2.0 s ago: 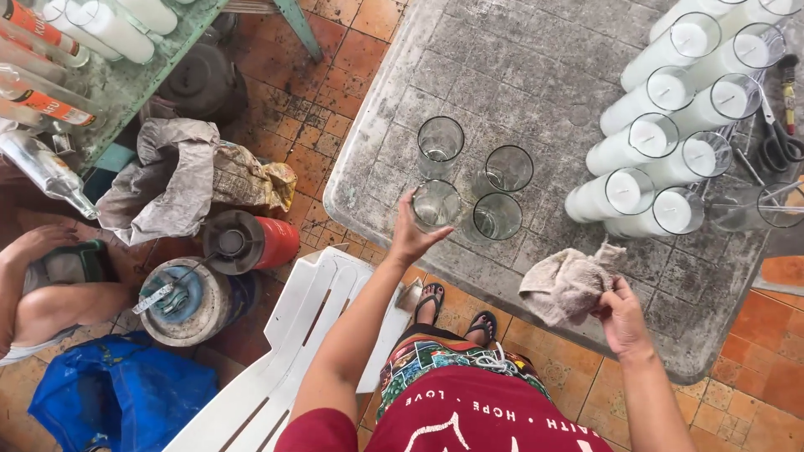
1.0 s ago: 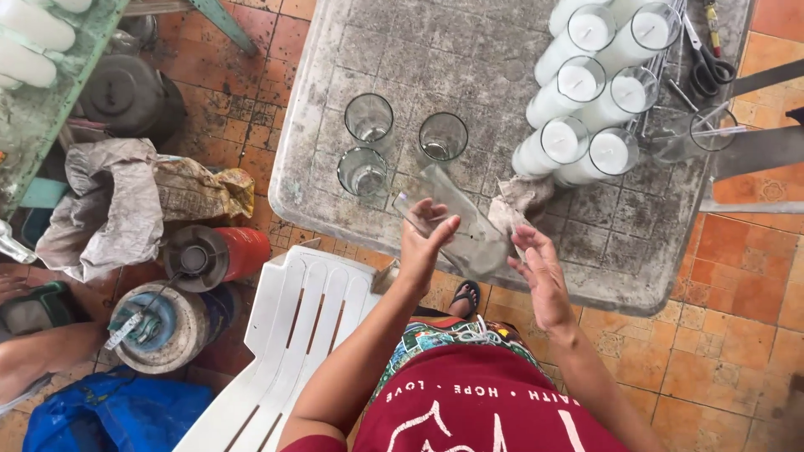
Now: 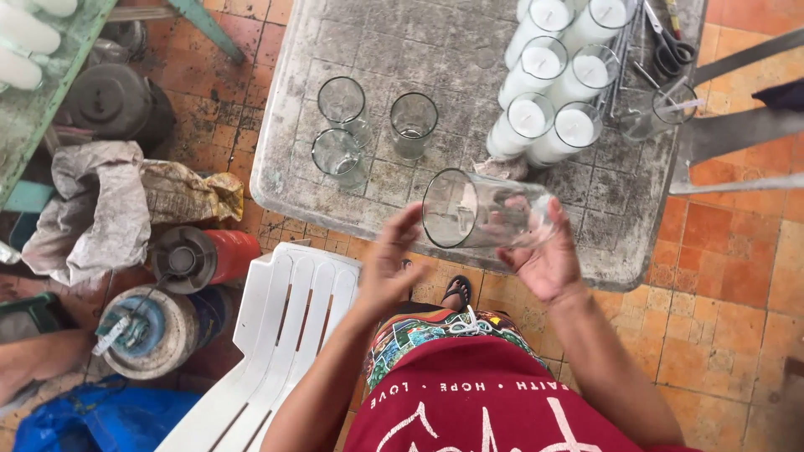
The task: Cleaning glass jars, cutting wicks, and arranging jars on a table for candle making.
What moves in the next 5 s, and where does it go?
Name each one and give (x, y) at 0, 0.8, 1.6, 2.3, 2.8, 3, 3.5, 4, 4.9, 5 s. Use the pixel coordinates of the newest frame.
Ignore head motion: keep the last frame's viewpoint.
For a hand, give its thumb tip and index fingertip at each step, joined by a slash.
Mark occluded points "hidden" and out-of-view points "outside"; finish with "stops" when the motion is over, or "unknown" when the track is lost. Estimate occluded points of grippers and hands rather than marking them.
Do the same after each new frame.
clear glass jar: (487, 211) (466, 246) (462, 248) (437, 215) (407, 215) (397, 183) (403, 173) stops
clear glass jar: (344, 107) (344, 107) (344, 107) (344, 107) (344, 107) (344, 107) (344, 107) (344, 107) (374, 32) (378, 15)
clear glass jar: (412, 123) (412, 123) (412, 123) (412, 123) (412, 123) (412, 123) (412, 123) (412, 123) (436, 44) (440, 21)
left hand: (441, 267)/(418, 207) (460, 272)/(500, 253) (465, 278)/(482, 261) (370, 267)/(348, 239) (404, 219)/(403, 208) (419, 211)/(376, 175) (403, 202)/(370, 165) (322, 141)/(313, 96) (375, 58)/(362, 10) (380, 39)/outside
right hand: (552, 200)/(510, 202) (514, 216)/(487, 225) (504, 219)/(482, 228) (432, 239)/(462, 164) (416, 263)/(452, 208) (444, 237)/(476, 196) (452, 206)/(479, 174) (416, 154)/(438, 103) (414, 63)/(446, 27) (415, 41)/(451, 9)

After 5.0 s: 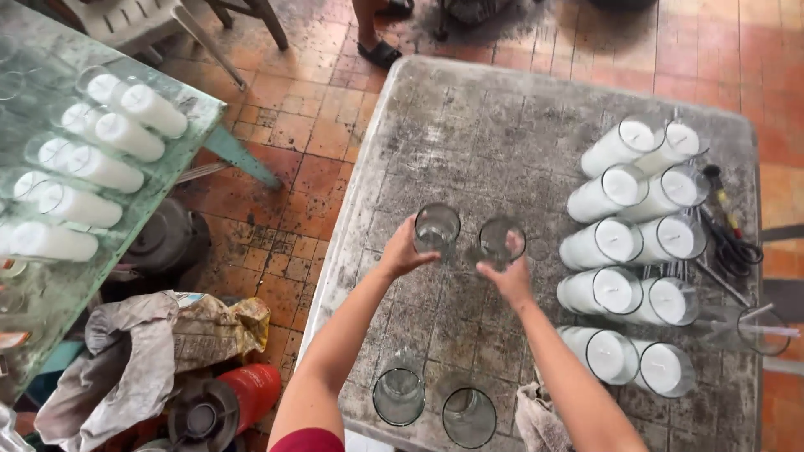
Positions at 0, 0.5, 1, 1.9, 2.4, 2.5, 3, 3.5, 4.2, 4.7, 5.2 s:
beige cleaning rag: (538, 417) (538, 417) (538, 417) (538, 417) (538, 417) (566, 423) outside outside outside outside outside
clear glass jar: (465, 411) (465, 411) (463, 411) (498, 257) (489, 250) stops
clear glass jar: (400, 390) (400, 390) (402, 392) (436, 248) (433, 240) stops
clear glass jar: (435, 231) (444, 200) (446, 194) stops
clear glass jar: (498, 242) (502, 209) (503, 202) stops
left hand: (438, 262)/(424, 218) (435, 234)/(420, 190) (414, 406)/(393, 350) (455, 272)/(416, 237) outside/(573, 437) outside/(578, 438) outside outside outside outside outside
right hand: (475, 268)/(511, 235) (486, 238)/(524, 211) (457, 434)/(465, 369) (483, 280)/(523, 252) outside outside outside outside outside outside outside

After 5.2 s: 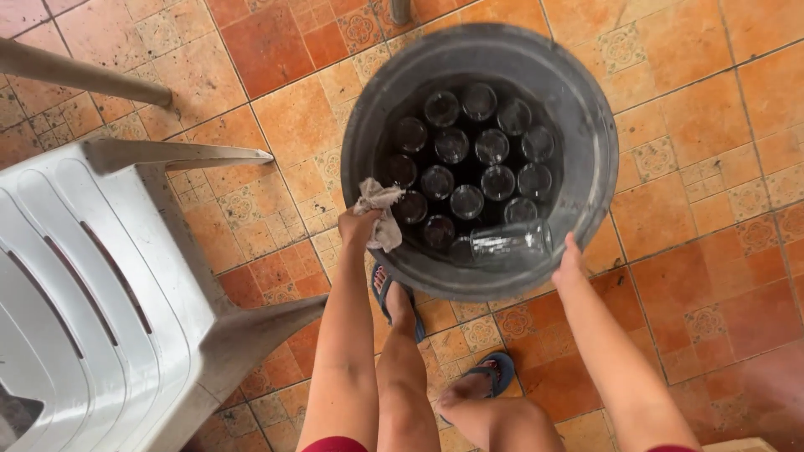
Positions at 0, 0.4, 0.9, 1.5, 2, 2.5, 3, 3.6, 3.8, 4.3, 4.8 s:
beige cleaning rag: (379, 211) (361, 147) (368, 191) hidden hidden hidden hidden hidden outside (401, 82) (429, 100)
dark gray plastic basin: (479, 162) (445, 111) stops
clear glass jar: (505, 242) (506, 183) (512, 168) (618, 30) hidden hidden hidden outside stops
clear glass jar: (521, 215) (521, 215) (521, 215) (521, 215) (521, 215) (521, 215) (521, 215) (521, 215) (521, 215) (521, 215) (499, 138)
left hand: (383, 215)/(371, 209) (374, 160)/(354, 154) (358, 175)/(352, 177) unknown
right hand: (563, 217)/(569, 246) (513, 167)/(561, 168) (491, 161)/(542, 180) unknown

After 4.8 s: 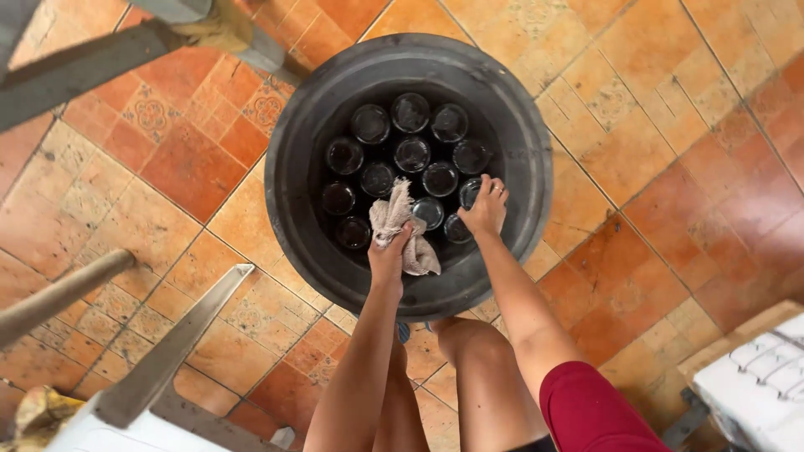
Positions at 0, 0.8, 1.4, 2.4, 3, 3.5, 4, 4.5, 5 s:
clear glass jar: (474, 195) hidden hidden hidden hidden hidden outside hidden outside

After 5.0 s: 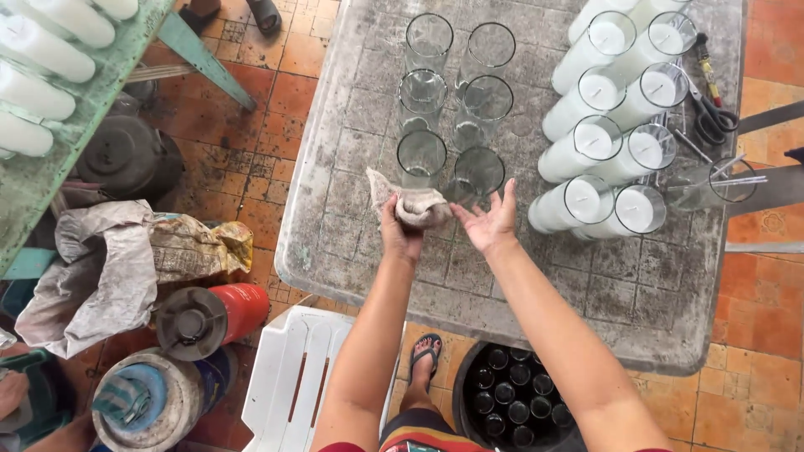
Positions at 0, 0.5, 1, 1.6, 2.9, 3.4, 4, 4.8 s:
beige cleaning rag: (410, 203) (410, 178) (419, 206) (516, 381) (546, 429) outside outside outside
clear glass jar: (475, 176) (479, 148) (463, 138) stops
clear glass jar: (421, 161) (420, 137) (410, 127) stops
clear glass jar: (563, 412) (563, 412) (563, 412) (563, 412) (572, 434) outside outside outside
left hand: (394, 192)/(407, 188) (397, 164)/(406, 163) (409, 199)/(416, 195) (515, 386)/(514, 379) (554, 428)/(541, 421) outside outside outside
right hand: (517, 176)/(495, 189) (521, 150)/(500, 166) (528, 213)/(500, 212) outside (568, 442)/(598, 441) outside outside outside

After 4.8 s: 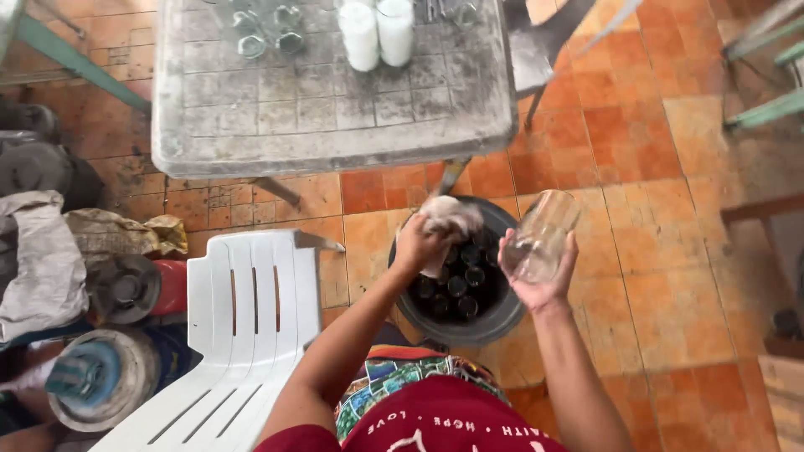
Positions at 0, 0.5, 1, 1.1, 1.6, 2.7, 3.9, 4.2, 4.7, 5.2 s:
beige cleaning rag: (450, 223) (337, 149) (237, 69) (231, 47) (243, 38) (440, 262) (491, 246) (556, 259) (543, 269) (553, 255)
clear glass jar: (540, 237) (394, 167) (287, 89) (282, 70) (283, 57) stops
clear glass jar: hidden hidden hidden hidden hidden (492, 258) (518, 284) (544, 265) (536, 272) (546, 273)
left hand: (452, 233)/(452, 231) (333, 108)/(350, 134) (247, 68)/(239, 68) (239, 44)/(232, 45) (246, 10)/(245, 31) (447, 252)/(435, 259) (511, 248)/(502, 250) (543, 287)/(563, 272) (531, 316)/(544, 287) (524, 291)/(546, 275)
right hand: (570, 238)/(527, 237) (358, 177)/(383, 135) (284, 107)/(302, 81) (307, 120)/(319, 104) (364, 164)/(371, 158) (486, 270)/(499, 254) (527, 275)/(520, 261) (558, 254)/(521, 244) (580, 251)/(535, 251) (571, 254)/(528, 247)

